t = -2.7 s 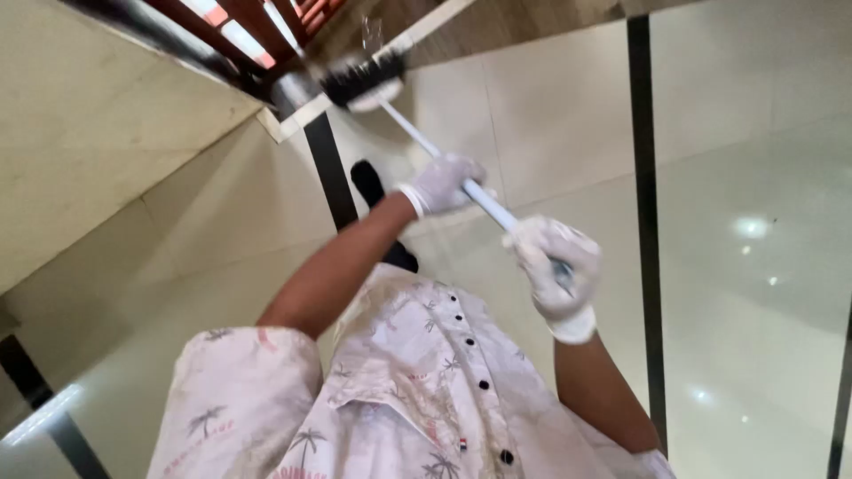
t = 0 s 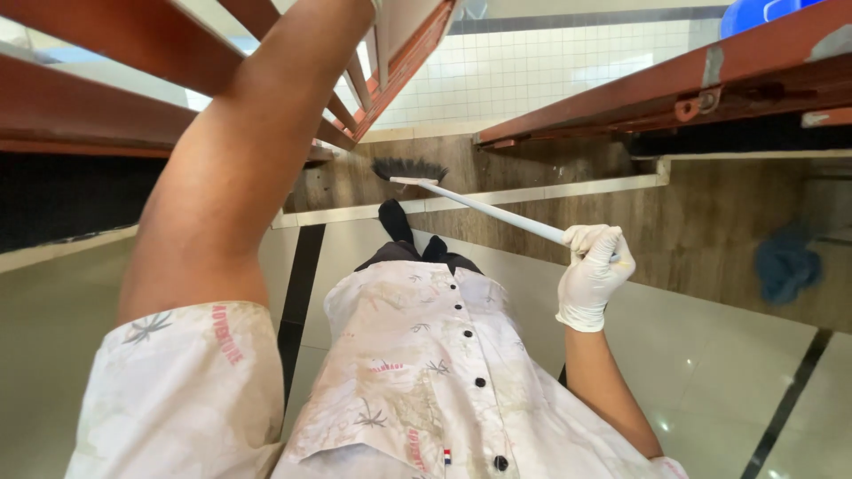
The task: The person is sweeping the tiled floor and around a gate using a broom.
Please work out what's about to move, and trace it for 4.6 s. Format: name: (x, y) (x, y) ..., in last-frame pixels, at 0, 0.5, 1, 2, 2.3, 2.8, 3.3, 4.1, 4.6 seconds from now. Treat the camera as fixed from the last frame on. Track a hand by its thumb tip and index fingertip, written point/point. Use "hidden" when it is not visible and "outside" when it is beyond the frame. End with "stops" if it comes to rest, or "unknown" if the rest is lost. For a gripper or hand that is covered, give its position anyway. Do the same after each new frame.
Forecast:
broom with white handle and black bristles: (473, 204) (507, 195) (568, 212) (579, 206) (586, 199) (626, 185) (662, 165) (274, 308) (268, 281)
red metal gate leaf: (692, 87) (692, 87) outside hidden hidden hidden (566, 57) stops
right hand: (620, 227)/(587, 249) (654, 250)/(617, 267) (641, 248)/(615, 265) (658, 260)/(630, 275) (673, 258)/(645, 274) (721, 264)/(684, 278) (738, 230)/(714, 251) (419, 315)/(441, 315) (335, 317)/(348, 319)

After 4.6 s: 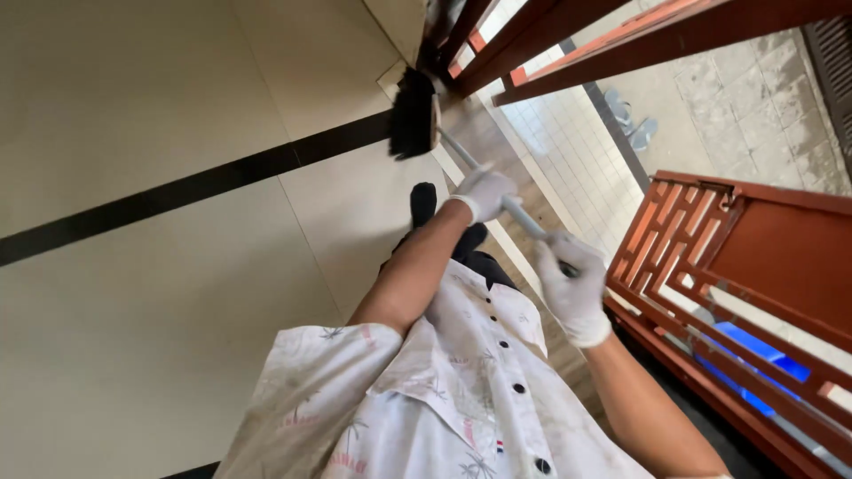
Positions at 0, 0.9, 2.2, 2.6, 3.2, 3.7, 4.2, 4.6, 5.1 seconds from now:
broom with white handle and black bristles: (459, 150) (155, 409) hidden outside outside outside (48, 110) outside outside
left hand: (515, 205)/(509, 210) (249, 323)/(256, 332) outside outside outside (31, 171)/(23, 167) (126, 175)/(112, 175) (9, 151)/(23, 149) (42, 8)/(42, 13)
right hand: (545, 252)/(546, 263) (194, 441)/(226, 402) unknown

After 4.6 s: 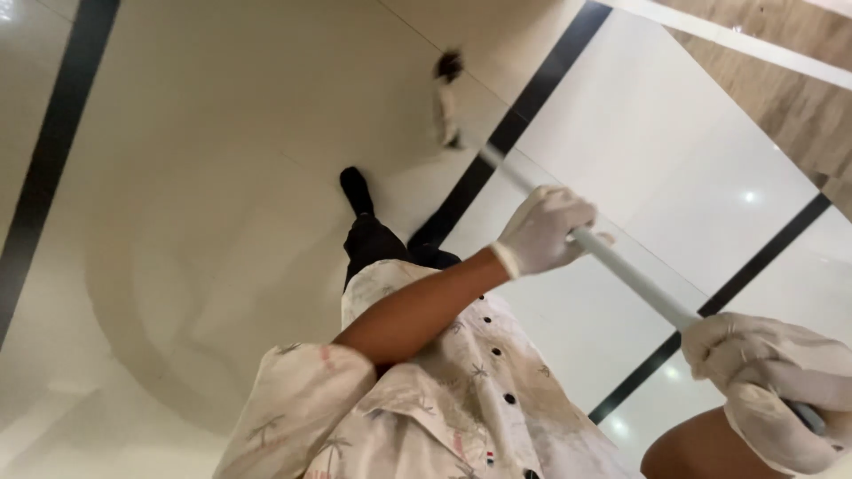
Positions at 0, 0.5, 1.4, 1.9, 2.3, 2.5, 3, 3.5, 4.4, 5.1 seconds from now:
broom with white handle and black bristles: (506, 168) (322, 71) outside outside outside outside outside outside outside (564, 78)
left hand: (600, 235)/(568, 235) (402, 116)/(401, 122) outside outside outside outside (403, 10)/(403, 18) outside outside (466, 94)/(461, 109)
right hand: (710, 359)/(714, 383) (401, 131)/(399, 140) outside outside outside outside outside outside outside outside

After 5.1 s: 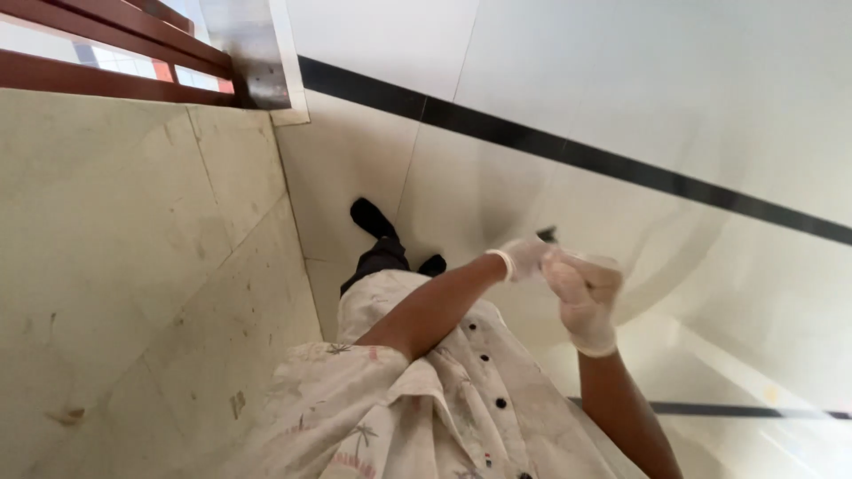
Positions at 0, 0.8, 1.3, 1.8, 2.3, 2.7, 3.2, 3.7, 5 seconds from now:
broom with white handle and black bristles: (547, 238) (548, 147) outside outside outside outside outside outside outside
left hand: (540, 270)/(550, 269) (588, 217)/(592, 212) (446, 49)/(429, 58) (642, 42)/(633, 43) outside outside outside outside outside
right hand: (564, 276)/(566, 304) (720, 271)/(687, 278) (522, 91)/(509, 87) outside outside outside outside outside outside

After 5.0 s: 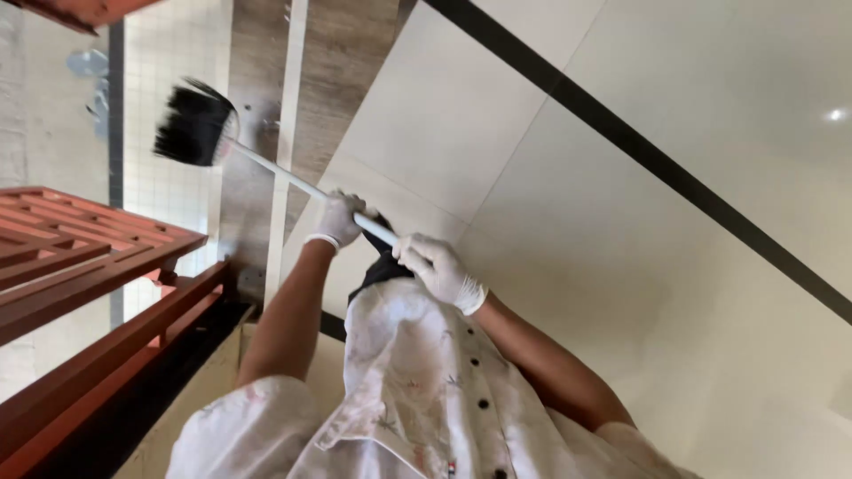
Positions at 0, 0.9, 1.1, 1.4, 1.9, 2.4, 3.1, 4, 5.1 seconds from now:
broom with white handle and black bristles: (286, 174) (342, 31) outside outside outside outside outside outside outside
left hand: (387, 215)/(373, 221) (435, 87)/(429, 90) (540, 18)/(541, 22) outside outside outside outside outside outside
right hand: (420, 254)/(414, 259) (484, 62)/(480, 81) outside outside outside outside outside outside outside

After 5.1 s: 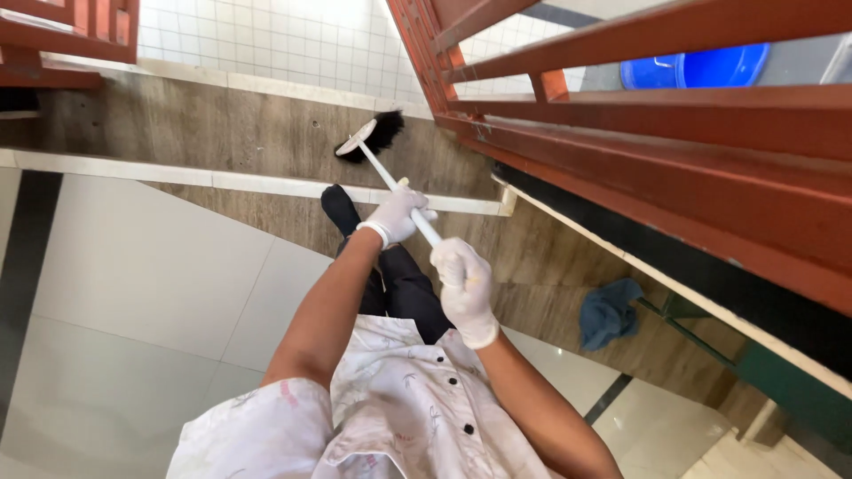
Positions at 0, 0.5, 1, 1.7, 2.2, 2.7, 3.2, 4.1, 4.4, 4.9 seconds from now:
broom with white handle and black bristles: (382, 170) (384, 176) (278, 67) (319, 125) (378, 151) (209, 91) (90, 139) (39, 134) (166, 115) (92, 126)
left hand: (434, 212)/(422, 214) (429, 210)/(429, 206) (384, 175)/(360, 172) (399, 217)/(379, 217) (436, 209)/(418, 204) (356, 164)/(354, 151) (249, 216)/(244, 215) (166, 183)/(167, 175) (268, 155)/(265, 148) (242, 179)/(237, 167)
right hand: (447, 249)/(440, 257) (399, 226)/(399, 234) (329, 204)/(324, 217) (352, 262)/(355, 269) (392, 227)/(396, 236) (493, 191)/(464, 232) (262, 244)/(271, 231) (140, 189)/(166, 197) (239, 161)/(267, 167) (240, 189)/(256, 187)

